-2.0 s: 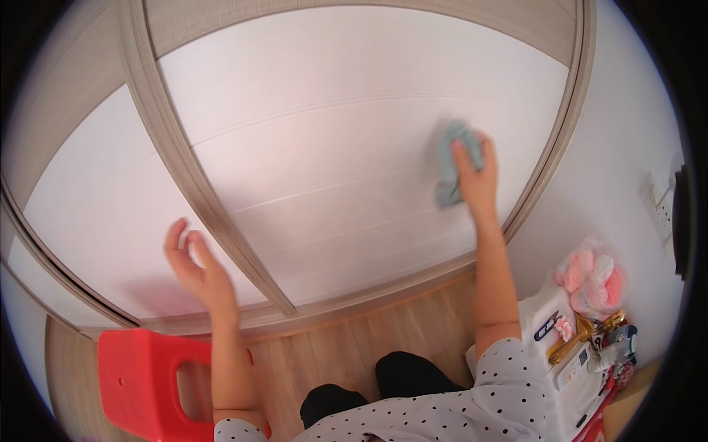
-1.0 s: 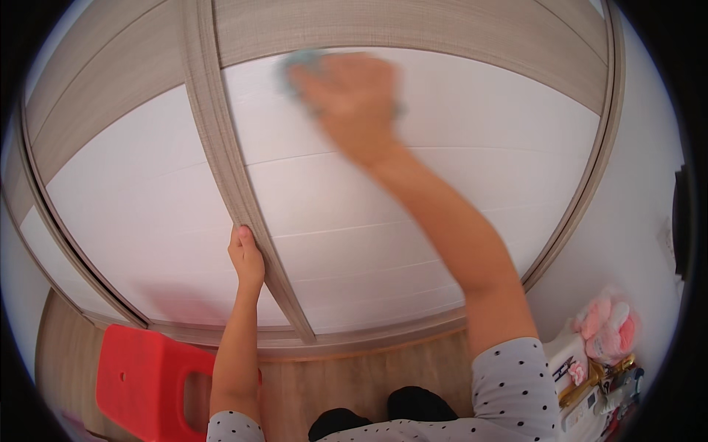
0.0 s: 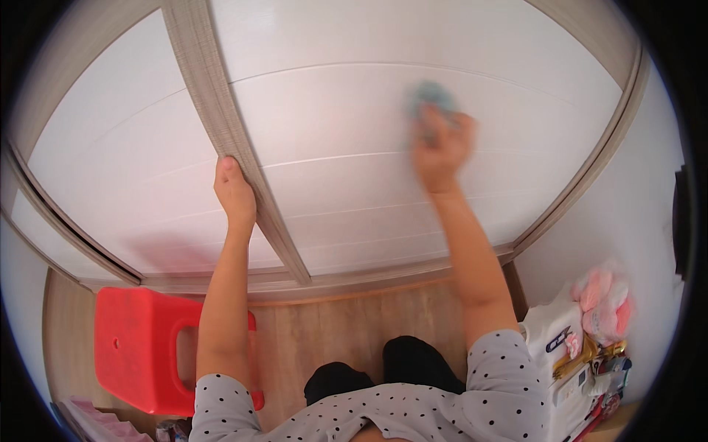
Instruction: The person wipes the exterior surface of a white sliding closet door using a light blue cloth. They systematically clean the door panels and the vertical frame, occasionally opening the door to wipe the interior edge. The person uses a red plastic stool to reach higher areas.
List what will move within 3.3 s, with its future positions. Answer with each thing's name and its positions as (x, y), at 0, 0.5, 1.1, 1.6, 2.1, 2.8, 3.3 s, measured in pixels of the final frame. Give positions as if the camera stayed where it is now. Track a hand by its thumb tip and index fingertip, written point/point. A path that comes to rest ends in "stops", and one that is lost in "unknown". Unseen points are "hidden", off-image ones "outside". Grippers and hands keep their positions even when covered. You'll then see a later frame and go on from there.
light blue cloth: (431, 105) (343, 82) (354, 163) (319, 169) (520, 184) (549, 172) (571, 130)
left hand: (225, 156)/(242, 167) (224, 154)/(247, 163) (219, 156)/(242, 162) (211, 157)/(229, 154) (202, 158)/(208, 153) (199, 157)/(200, 149) (197, 156)/(203, 147)
right hand: (423, 121)/(423, 105) (321, 103)/(334, 76) (367, 186)/(350, 173) (321, 189)/(320, 180) (508, 186)/(522, 182) (543, 169)/(549, 169) (560, 128)/(571, 128)

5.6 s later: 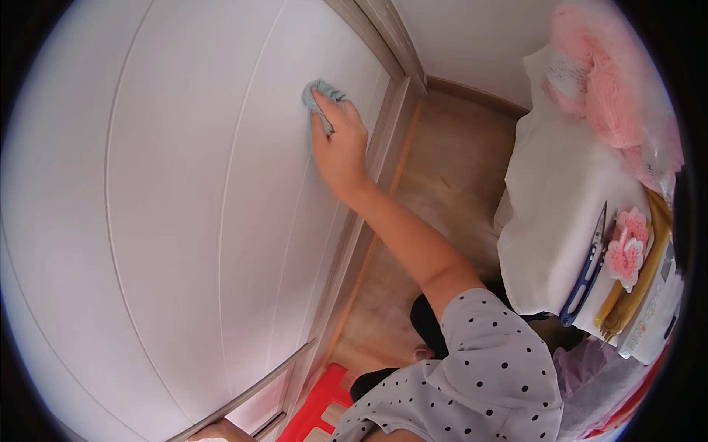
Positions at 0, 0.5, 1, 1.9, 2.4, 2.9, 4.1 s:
light blue cloth: (322, 102) (345, 141) (350, 146) (359, 97) (353, 92) (359, 78) (367, 154)
right hand: (315, 135)/(312, 108) (346, 135)/(348, 115) (354, 141)/(355, 123) (354, 100)/(356, 81) (356, 75)/(358, 57) (362, 69)/(363, 52) (372, 132)/(375, 121)

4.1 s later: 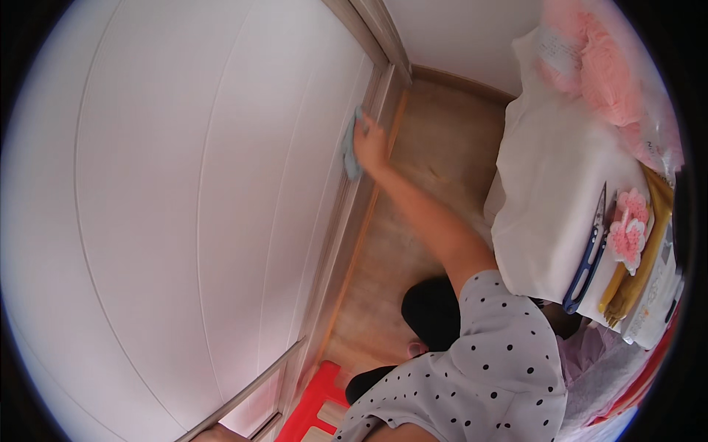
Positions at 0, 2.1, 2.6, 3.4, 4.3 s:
light blue cloth: (353, 144) (339, 154) (354, 142) (336, 194) (312, 251)
right hand: (358, 121)/(361, 110) (339, 149)/(341, 129) (355, 127)/(360, 113) (340, 171)/(344, 155) (310, 244)/(319, 226)

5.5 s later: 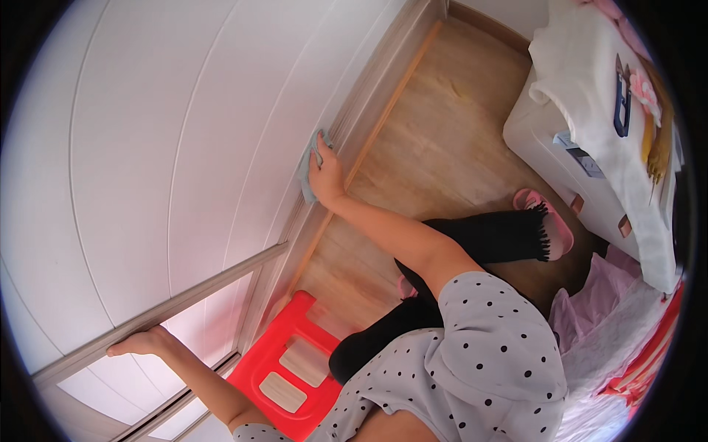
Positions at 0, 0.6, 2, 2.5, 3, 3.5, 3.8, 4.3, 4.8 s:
light blue cloth: (310, 166) (317, 153) (338, 60) (325, 61) (337, 48) (313, 113) (318, 105) (340, 75) (367, 88)
right hand: (317, 145)/(325, 123) (324, 136)/(332, 117) (336, 60)/(345, 37) (329, 63)/(333, 37) (343, 39)/(345, 16) (316, 117)/(323, 84) (325, 99)/(329, 67) (346, 56)/(354, 43) (367, 64)/(371, 61)

